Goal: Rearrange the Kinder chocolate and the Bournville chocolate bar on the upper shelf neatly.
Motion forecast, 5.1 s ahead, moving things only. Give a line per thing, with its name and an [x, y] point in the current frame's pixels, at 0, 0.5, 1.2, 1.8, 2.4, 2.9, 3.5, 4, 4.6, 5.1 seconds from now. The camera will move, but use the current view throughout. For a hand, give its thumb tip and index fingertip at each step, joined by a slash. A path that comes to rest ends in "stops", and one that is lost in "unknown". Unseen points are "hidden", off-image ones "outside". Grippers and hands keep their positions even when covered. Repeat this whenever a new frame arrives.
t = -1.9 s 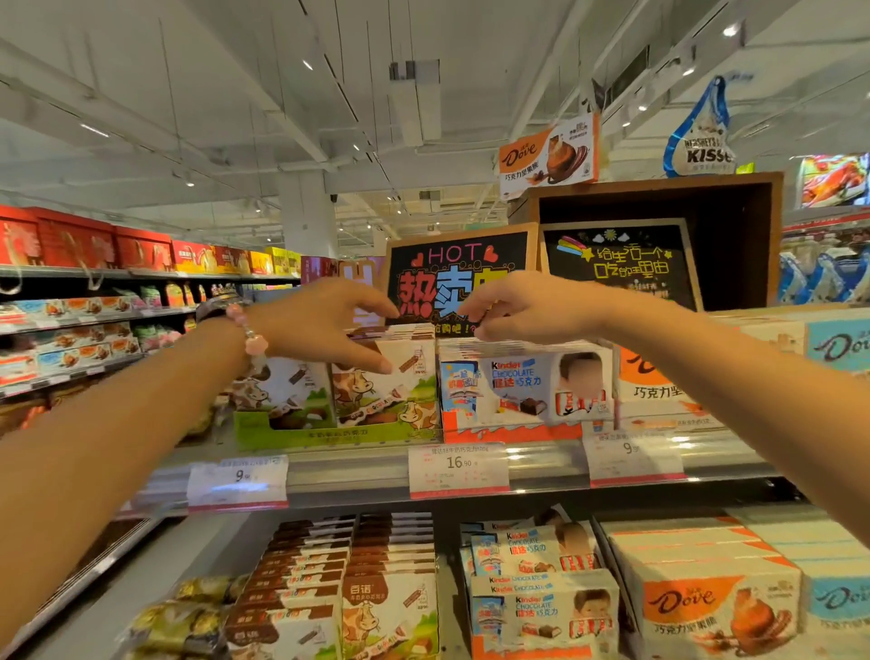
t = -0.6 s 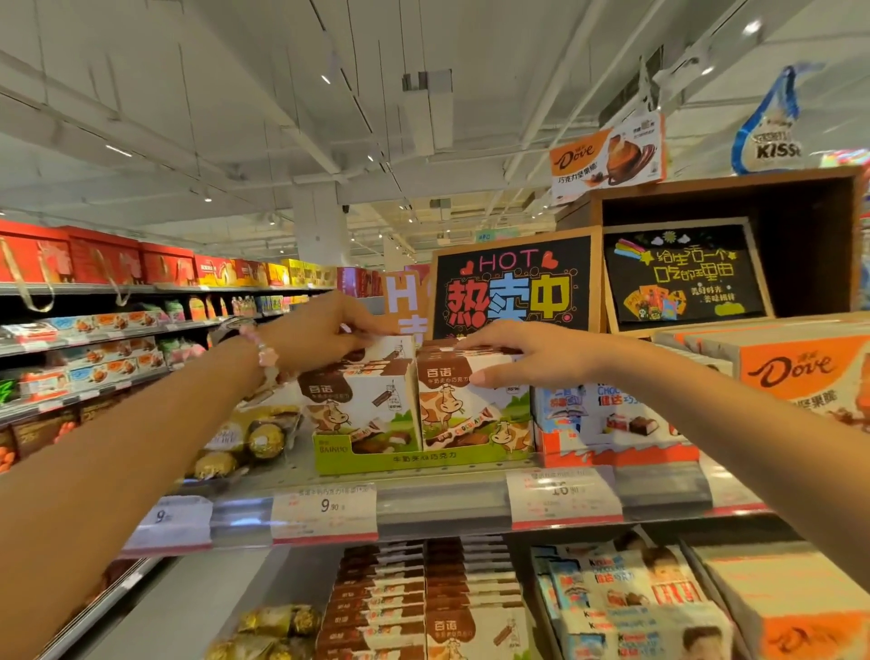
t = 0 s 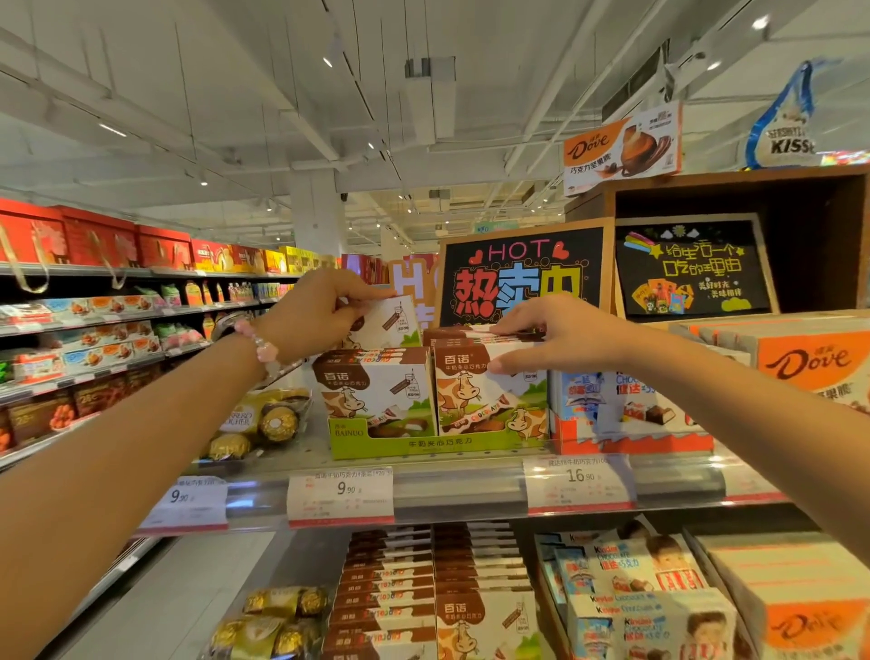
left hand: [364, 299]/[392, 283] [386, 303]/[409, 294] [419, 388]/[424, 333] [427, 369]/[403, 343] [442, 378]/[434, 351] [443, 382]/[448, 329] [416, 409]/[404, 336] [386, 396]/[392, 336] [417, 380]/[439, 343] [429, 377]/[439, 342]
right hand: [485, 363]/[481, 337] [494, 311]/[526, 349] [466, 328]/[491, 346] [463, 351]/[460, 341] [488, 328]/[491, 338] [476, 321]/[481, 327] [502, 365]/[510, 316] [485, 370]/[502, 343] [473, 376]/[456, 329] [471, 372]/[454, 327]

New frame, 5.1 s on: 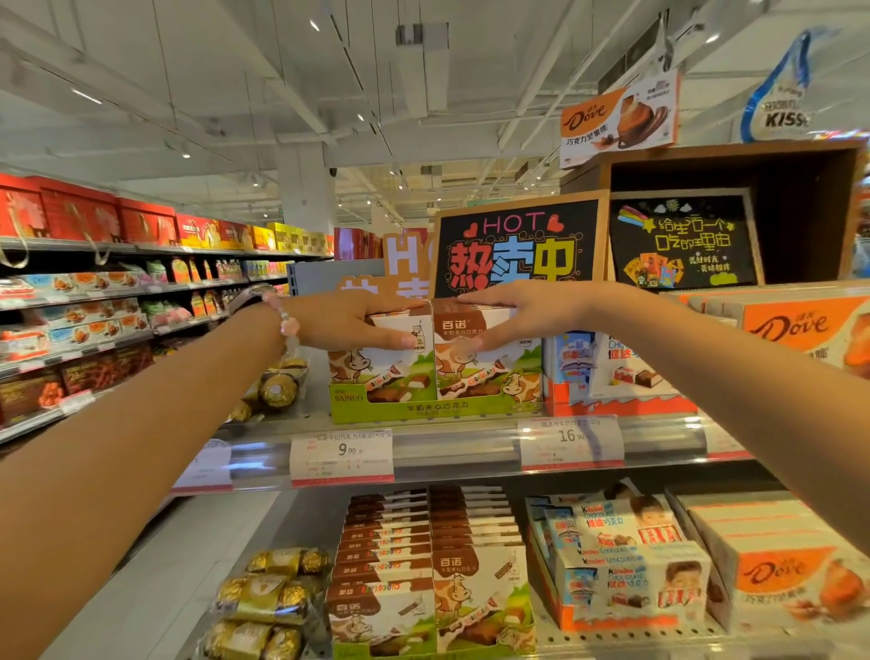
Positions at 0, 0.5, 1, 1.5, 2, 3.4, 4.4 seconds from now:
left hand: [428, 342]/[436, 310] [416, 348]/[421, 303] [421, 352]/[424, 309] [416, 465]/[408, 441] outside/[412, 516] [412, 613]/[413, 518] [558, 608]/[532, 499]
right hand: [468, 339]/[451, 296] [460, 340]/[455, 284] [472, 343]/[460, 289] [474, 478]/[460, 464] [465, 583]/[459, 479] [468, 603]/[464, 506] [592, 597]/[548, 488]

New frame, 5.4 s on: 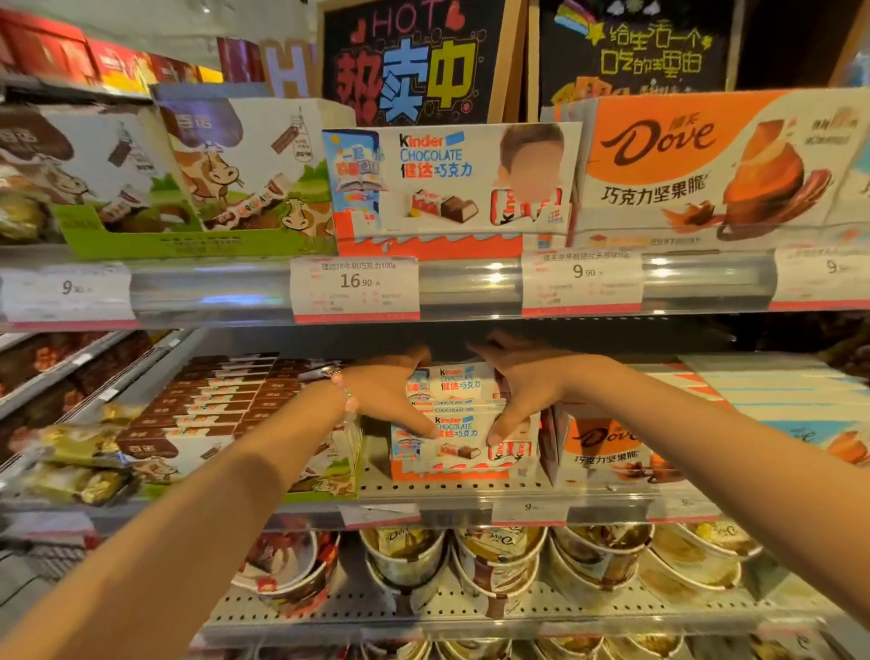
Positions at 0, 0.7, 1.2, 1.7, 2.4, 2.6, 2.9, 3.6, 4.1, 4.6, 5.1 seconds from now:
left hand: [437, 440]/[434, 378] [441, 425]/[437, 387] [446, 437]/[454, 393] [410, 411]/[404, 388] [442, 437]/[450, 389] [439, 434]/[449, 383] [442, 431]/[450, 381] [436, 445]/[445, 368] [433, 445]/[441, 397] [433, 450]/[440, 398] [421, 440]/[422, 404]
right hand: [485, 439]/[462, 342] [479, 428]/[468, 360] [494, 398]/[491, 391] [490, 393]/[488, 386] [493, 369]/[491, 380] [491, 360]/[477, 346] [490, 364]/[483, 365] [506, 442]/[481, 371] [499, 444]/[478, 390] [497, 447]/[478, 397] [483, 445]/[471, 374]

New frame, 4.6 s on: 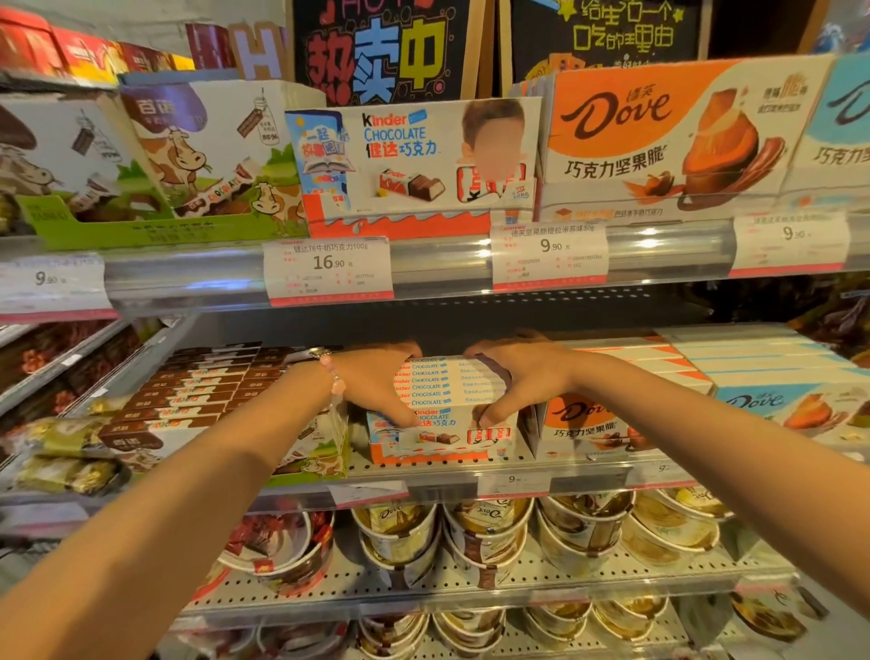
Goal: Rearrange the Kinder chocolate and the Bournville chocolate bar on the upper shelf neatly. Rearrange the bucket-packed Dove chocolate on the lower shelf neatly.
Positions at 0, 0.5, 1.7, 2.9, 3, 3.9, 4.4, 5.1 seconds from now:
red and white wafer tub: hidden hidden [138, 547] [158, 538] [158, 538] [177, 531] [187, 529] [184, 524]
dark brown and red wafer tub: [272, 544] [272, 544] [272, 544] [269, 525] [263, 526] [263, 528] [268, 526] [268, 520]
left hand: [417, 428]/[423, 378] [405, 418]/[406, 384] [142, 562]/[80, 546] [128, 523]/[120, 515] [121, 528]/[121, 513] [159, 567]/[130, 515] [167, 566]/[124, 517] [168, 579]/[123, 543]
right hand: [479, 422]/[460, 376] [465, 420]/[454, 354] [282, 563]/[333, 524] [294, 506]/[300, 514] [297, 507]/[292, 527] [240, 561]/[296, 499] [240, 559]/[305, 500] [268, 570]/[332, 504]

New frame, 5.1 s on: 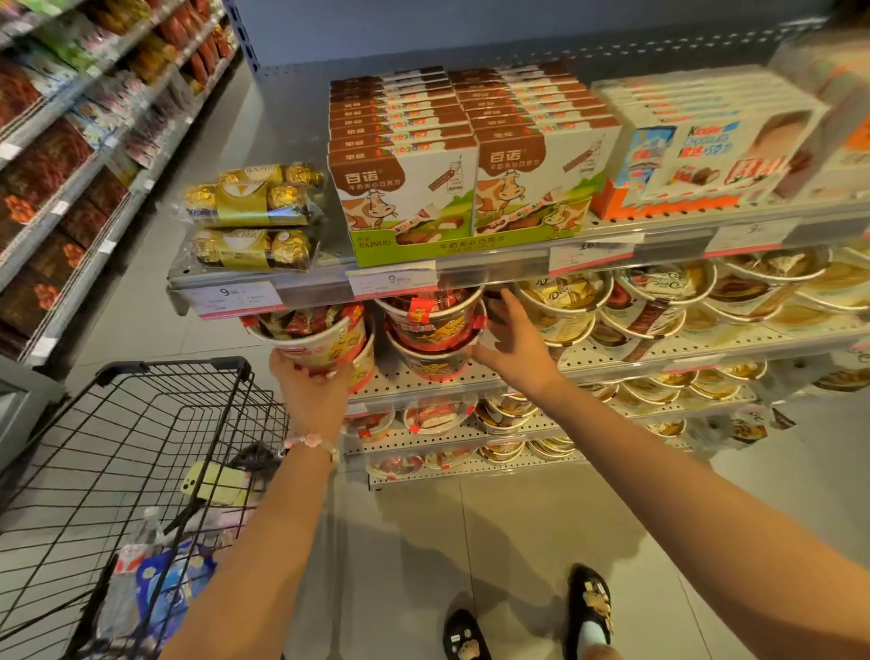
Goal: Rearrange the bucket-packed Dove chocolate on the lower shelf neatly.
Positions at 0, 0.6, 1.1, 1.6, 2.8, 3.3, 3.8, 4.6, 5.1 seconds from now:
red and white wafer tub: [307, 335] [265, 340] stops
cream and gold Dove tub: [560, 302] [560, 302] [561, 303] [549, 295] [533, 293] [523, 293] stops
white and red Dove tub: [658, 290] [658, 290] [656, 292] [654, 287] [644, 281] [641, 281] [647, 281] stops
white and brown Dove tub: [557, 337] [557, 337] [557, 337] [557, 337] [541, 340] [534, 342] stops
left hand: [354, 364]/[293, 338] [547, 338]/[483, 308] [609, 322]/[514, 302] [585, 323]/[497, 300] [571, 348]/[503, 328] [556, 357]/[493, 322] [569, 354]/[489, 338] [551, 355]/[490, 323] [570, 354]/[488, 339]
right hand: [459, 347]/[500, 288] [657, 330]/[701, 288] [629, 317]/[698, 281] [623, 318]/[683, 282] [602, 339]/[660, 309] [622, 353]/[652, 305] [604, 351]/[672, 315] [622, 350]/[660, 305] [610, 347]/[676, 311]

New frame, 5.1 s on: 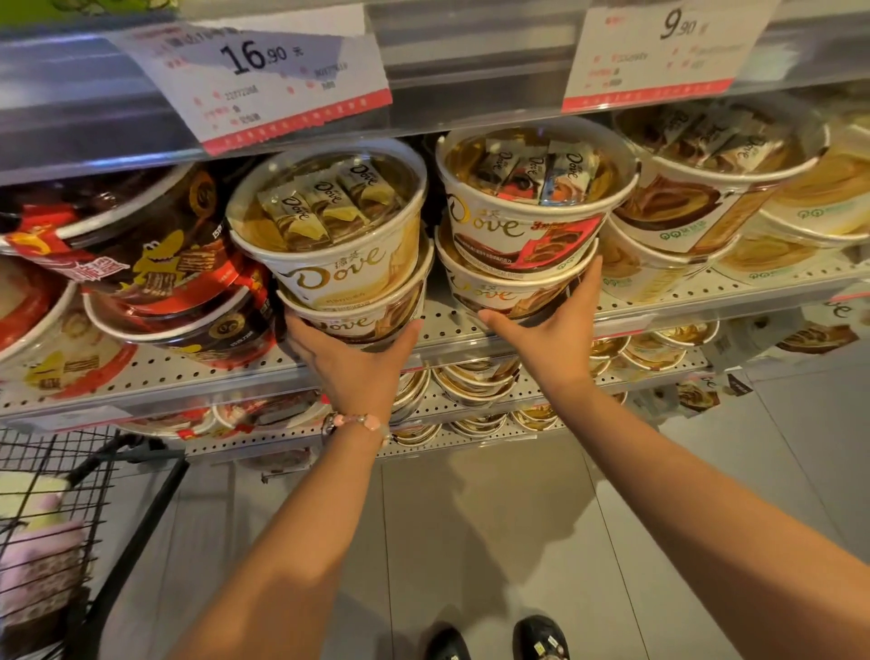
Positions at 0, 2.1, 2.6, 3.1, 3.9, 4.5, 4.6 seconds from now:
white and brown Dove tub: [357, 310] [381, 307] stops
white and brown Dove tub: [517, 283] [498, 296] stops
left hand: [420, 321]/[297, 302] [400, 266]/[255, 235] [407, 274]/[264, 239] [411, 266]/[326, 260] [593, 293]/[526, 261] [723, 281]/[603, 256] [723, 270]/[599, 252]
right hand: [478, 309]/[586, 251] [488, 249]/[597, 182] [479, 251]/[615, 187] [475, 261]/[606, 190] [700, 295]/[759, 238] [757, 261]/[854, 223] [747, 250]/[842, 208]

